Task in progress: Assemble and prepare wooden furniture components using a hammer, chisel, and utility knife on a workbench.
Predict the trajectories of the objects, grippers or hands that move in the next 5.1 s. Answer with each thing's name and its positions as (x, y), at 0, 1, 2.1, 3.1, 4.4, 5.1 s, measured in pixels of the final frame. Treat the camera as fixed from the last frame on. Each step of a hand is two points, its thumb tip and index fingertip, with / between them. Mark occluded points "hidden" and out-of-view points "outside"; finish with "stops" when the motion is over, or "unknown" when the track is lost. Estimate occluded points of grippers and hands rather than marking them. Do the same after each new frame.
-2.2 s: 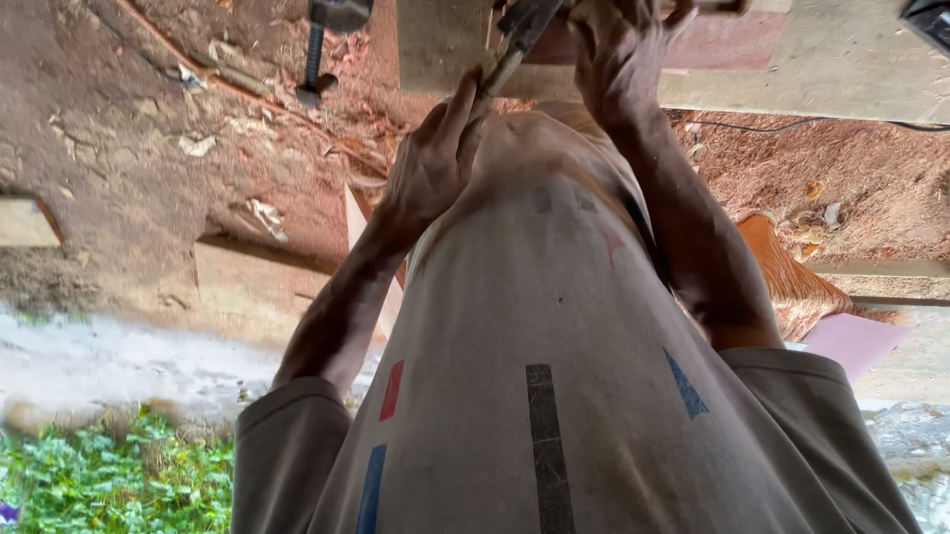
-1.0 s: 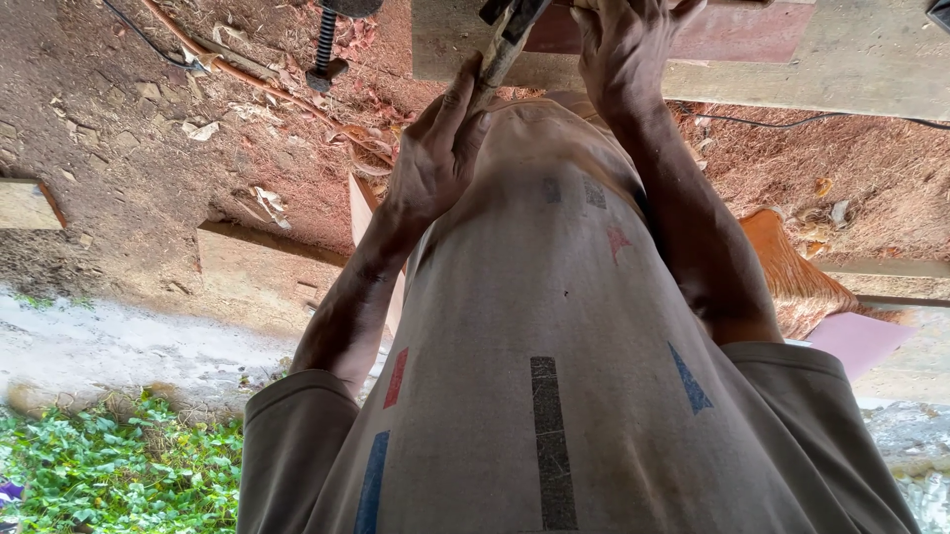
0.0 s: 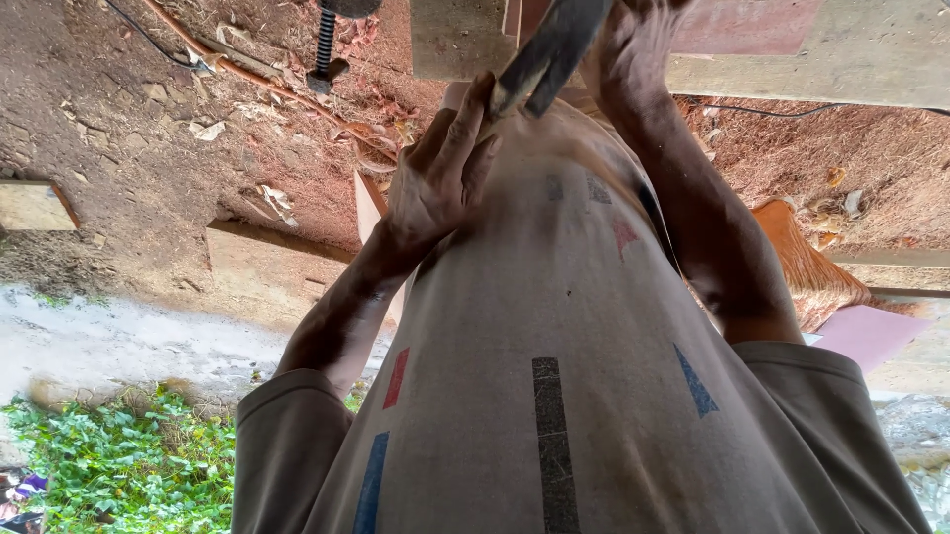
claw hammer: (505, 101) (439, 11) (433, 62) hidden (421, 65) (421, 65)
wooden panel cabinet door: (712, 24) (712, 24) (712, 24) outside hidden hidden
left hand: (495, 140)/(479, 89) (450, 54)/(419, 18) (456, 49)/outside outside (628, 19)/outside outside
right hand: (607, 8)/outside (842, 38)/(850, 28) outside outside unknown

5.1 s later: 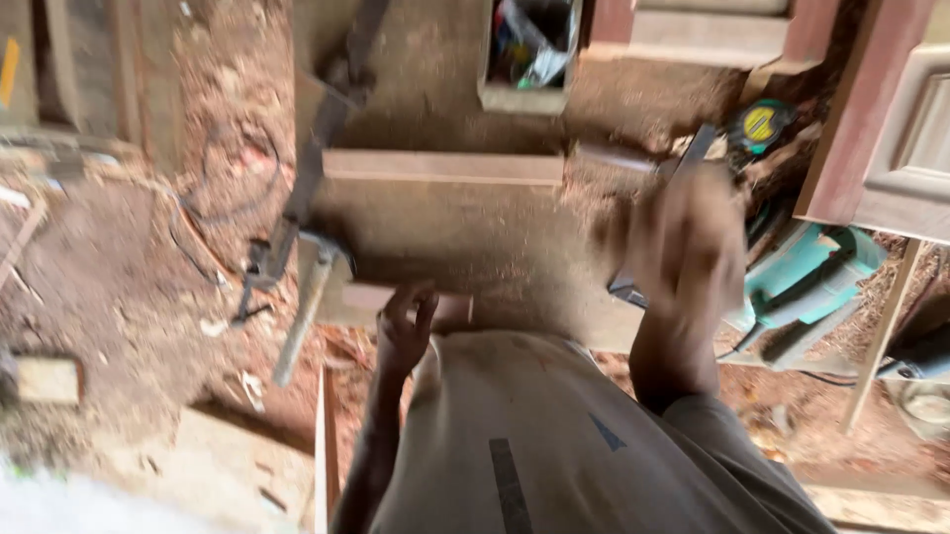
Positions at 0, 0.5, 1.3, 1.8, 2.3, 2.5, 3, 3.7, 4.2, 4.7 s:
left hand: (432, 297)/(431, 285) (413, 269)/(410, 259) (445, 108)/(423, 106) (452, 106)/(417, 84) (446, 114)/(429, 97) (448, 116)/(423, 86) (442, 107)/(424, 97) (445, 122)/(420, 80) (362, 158)/(355, 149) (321, 325)/(323, 323)
right hand: (708, 251)/(681, 269) (572, 371)/(570, 321) outside outside outside outside outside outside (440, 96)/(432, 87) (431, 109)/(435, 103)

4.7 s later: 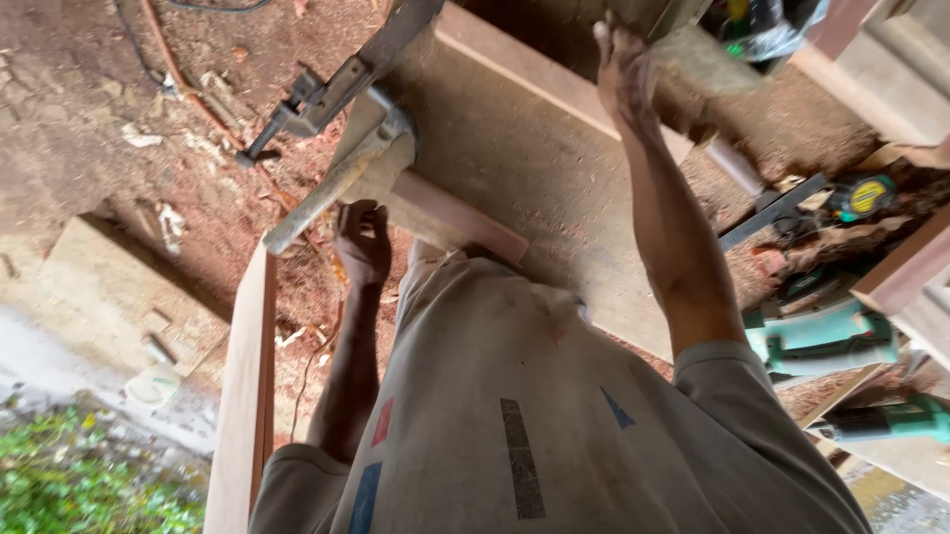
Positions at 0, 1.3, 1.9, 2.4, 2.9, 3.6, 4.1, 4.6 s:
yellow and black pliers: hidden (712, 283) (564, 206) (450, 159) (470, 158) (501, 189) stops
small metal nail: hidden hidden (637, 269) (571, 213) (534, 200) (536, 191) stops
left hand: (380, 205)/(378, 203) (752, 335)/(733, 300) (570, 258)/(573, 234) (456, 205)/(472, 162) (480, 212)/(486, 194) (452, 211)/(500, 173) (455, 215)/(492, 173) (453, 214)/(490, 175)
right hand: (607, 22)/(605, 16) (599, 333)/(605, 329) (633, 277)/(628, 271) (569, 226)/(568, 221) (536, 202)/(537, 202) (538, 194)/(537, 203) stops

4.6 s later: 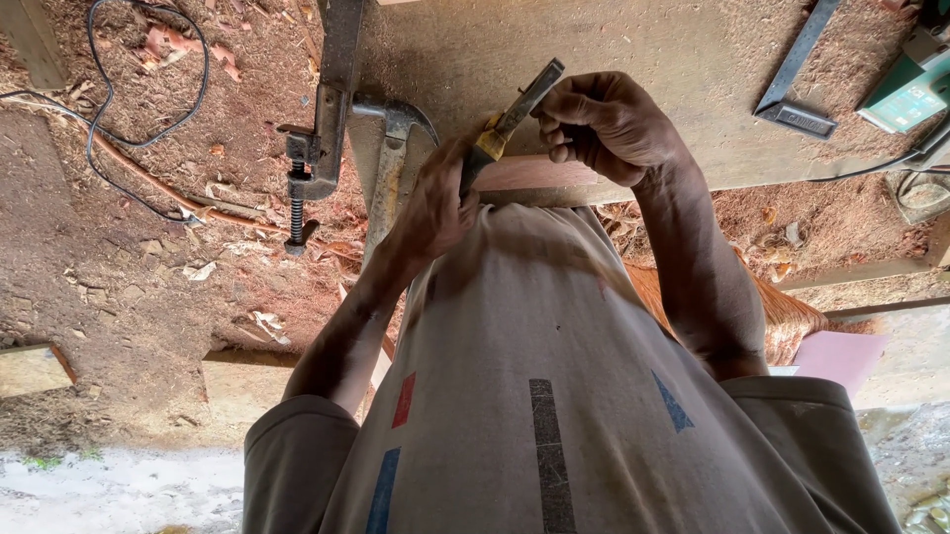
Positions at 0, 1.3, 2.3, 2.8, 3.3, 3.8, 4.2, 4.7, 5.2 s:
yellow and black pliers: (499, 133) (429, 126) (440, 105) (420, 100) (369, 113) (394, 104) (432, 96) (457, 99) (451, 97)
small metal nail: (534, 111) (432, 73) (437, 57) hidden hidden hidden hidden hidden hidden
small metal nail: hidden hidden hidden hidden hidden outside (465, 34) (453, 54) (450, 56)
left hand: (470, 183)/(482, 120) (470, 161)/(467, 191) (453, 141)/(453, 160) (459, 146)/(442, 172) (412, 135)/(432, 158) (438, 145)/(442, 114) (484, 158)/(483, 174) (474, 156)/(451, 110) (469, 157)/(439, 99)
right hand: (544, 106)/(547, 116) (443, 82)/(449, 94) (436, 51)/(448, 70) outside outside outside (480, 24)/(492, 15) (460, 54)/(475, 52) (455, 54)/(471, 54)

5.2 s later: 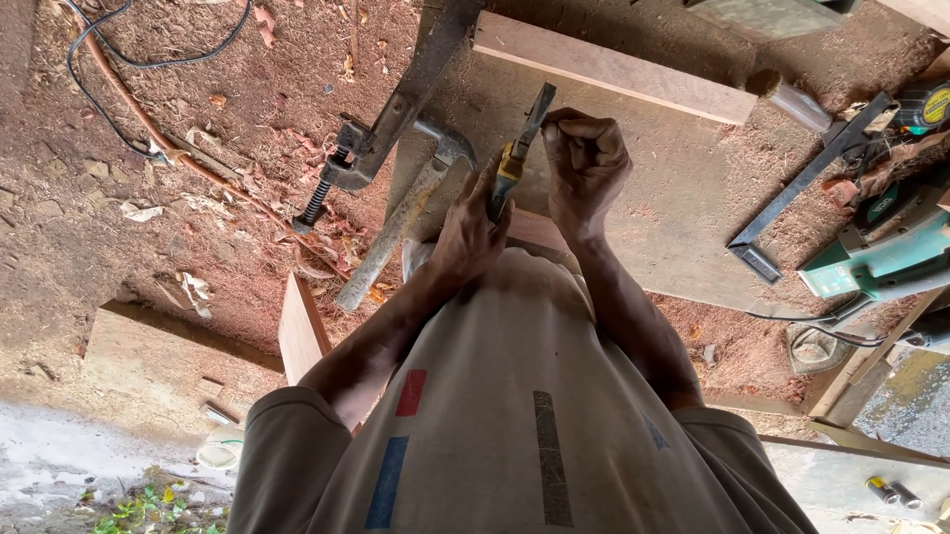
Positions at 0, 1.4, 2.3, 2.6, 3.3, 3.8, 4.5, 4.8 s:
yellow and black pliers: (515, 153) (442, 122) (489, 145) (510, 162) (510, 171) (519, 173) (507, 174) (506, 173)
small metal nail: hidden hidden (563, 89) (538, 138) (546, 144) (549, 148) (532, 142) (526, 148)
left hand: (510, 206)/(505, 151) (487, 165)/(475, 183) (504, 203)/(510, 182) (507, 212)/(505, 205) (489, 215)/(499, 171) (497, 211)/(506, 164) (507, 219)/(499, 196) (511, 215)/(509, 194)
right hand: (547, 124)/(560, 130) (530, 22)/(526, 6) (558, 97)/(561, 89) (542, 150)/(540, 137) (558, 156)/(554, 148) (560, 155)/(558, 154) (549, 149)/(535, 147) (525, 151)/(528, 149)

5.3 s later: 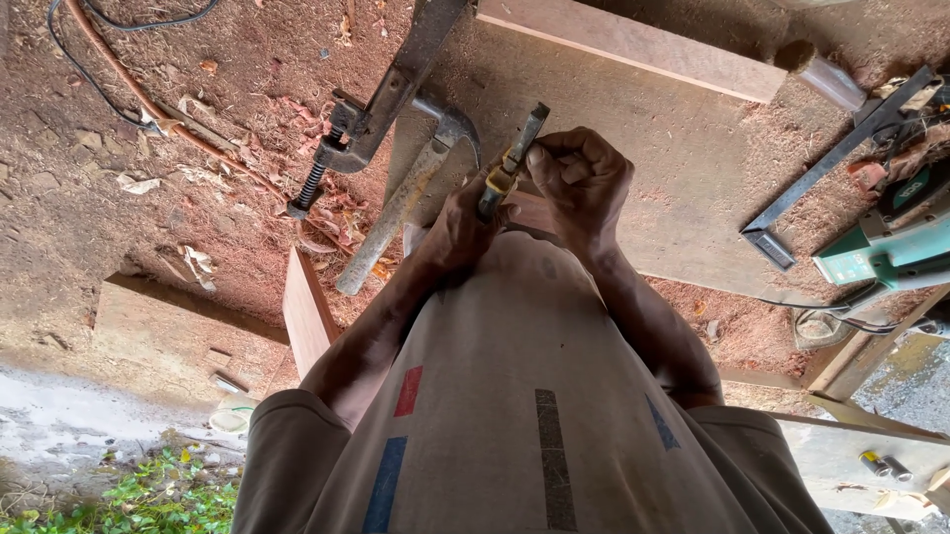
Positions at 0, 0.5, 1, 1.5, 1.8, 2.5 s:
yellow and black pliers: (506, 168) (491, 155) (452, 123) (450, 122) (464, 120) (524, 157)
small metal nail: (528, 145) (508, 123) hidden hidden hidden hidden
small metal nail: hidden hidden hidden outside outside (556, 134)
left hand: (513, 211)/(507, 170) (520, 201)/(506, 207) (490, 163)/(478, 188) (493, 163)/(488, 182) (501, 167)/(499, 196) (517, 211)/(513, 200)
right hand: (534, 150)/(540, 149) (512, 125)/(514, 121) (485, 49)/(481, 63) outside outside (559, 142)/(559, 134)

